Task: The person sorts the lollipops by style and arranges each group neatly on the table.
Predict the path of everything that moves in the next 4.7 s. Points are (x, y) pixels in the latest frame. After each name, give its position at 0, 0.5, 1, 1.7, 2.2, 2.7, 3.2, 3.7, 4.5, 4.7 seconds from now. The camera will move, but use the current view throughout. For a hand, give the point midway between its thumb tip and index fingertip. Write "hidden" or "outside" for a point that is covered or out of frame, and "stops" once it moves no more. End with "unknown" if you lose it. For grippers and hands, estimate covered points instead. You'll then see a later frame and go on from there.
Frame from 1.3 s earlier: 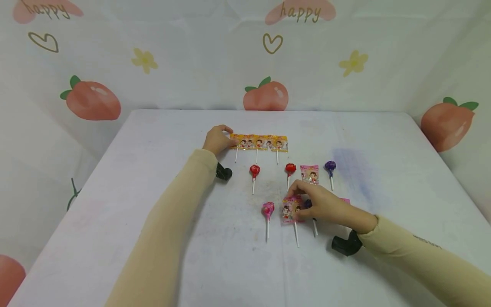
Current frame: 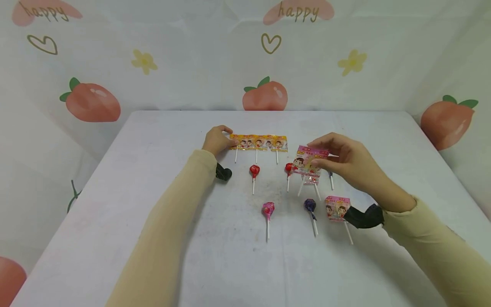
flat lollipop in pink wrapper: (309, 163) (307, 140) (303, 131) (301, 127) (300, 132) (297, 140) stops
right hand: (309, 157) (308, 130) (301, 120) (300, 117) (299, 124) (297, 132) (297, 134) stops

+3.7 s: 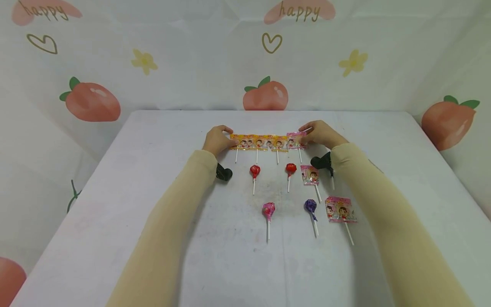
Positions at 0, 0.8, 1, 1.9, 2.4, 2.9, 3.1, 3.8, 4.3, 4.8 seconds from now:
right hand: (298, 136) (298, 137) (297, 137) (298, 133) (310, 117) (317, 132) (315, 145) (309, 172) (311, 174) (313, 168)

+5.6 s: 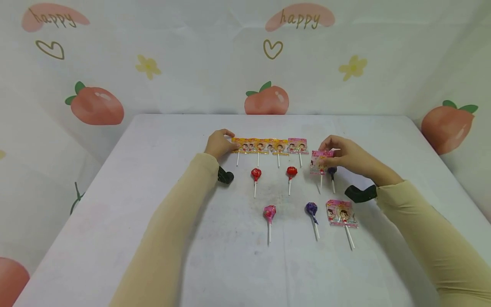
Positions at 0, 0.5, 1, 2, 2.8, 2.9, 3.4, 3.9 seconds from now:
flat lollipop in pink wrapper: (322, 162) (324, 144) (324, 127) (317, 145) stops
right hand: (319, 157) (321, 137) (321, 121) (315, 138) (315, 142) stops

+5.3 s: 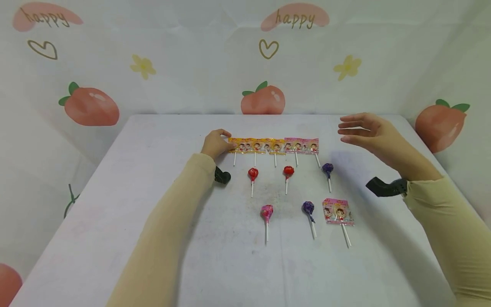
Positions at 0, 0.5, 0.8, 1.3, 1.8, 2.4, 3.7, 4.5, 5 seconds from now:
flat lollipop in pink wrapper: (338, 212) (338, 212) (338, 212) (337, 212) (341, 212) (346, 191) (350, 125) (332, 146) (331, 147)
right hand: (341, 130) (352, 172) (346, 195) (336, 209) (339, 211) (343, 187) (351, 117) (333, 137) (331, 142)

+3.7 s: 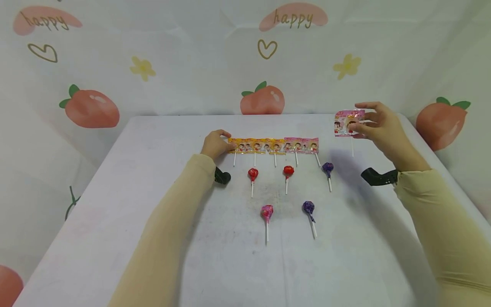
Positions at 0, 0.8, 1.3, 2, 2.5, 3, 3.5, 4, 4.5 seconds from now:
flat lollipop in pink wrapper: (350, 125) (332, 145) stops
right hand: (350, 116) (333, 137) (331, 141) stops

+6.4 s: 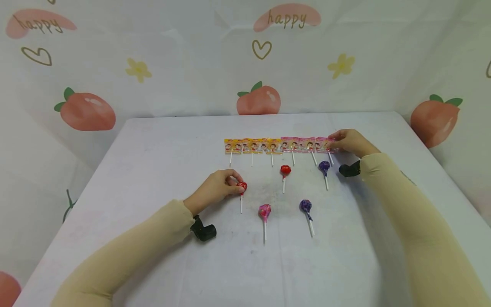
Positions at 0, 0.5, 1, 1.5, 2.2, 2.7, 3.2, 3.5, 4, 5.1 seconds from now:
round red lollipop: (285, 172) (285, 172) (285, 172) (285, 172) (285, 172) (285, 172) (280, 168) (267, 163) (253, 177) (252, 187)
right hand: (327, 142) (327, 141) (326, 128) (298, 137) (283, 166) (281, 172) (277, 167) (264, 164) (249, 178) (249, 188)

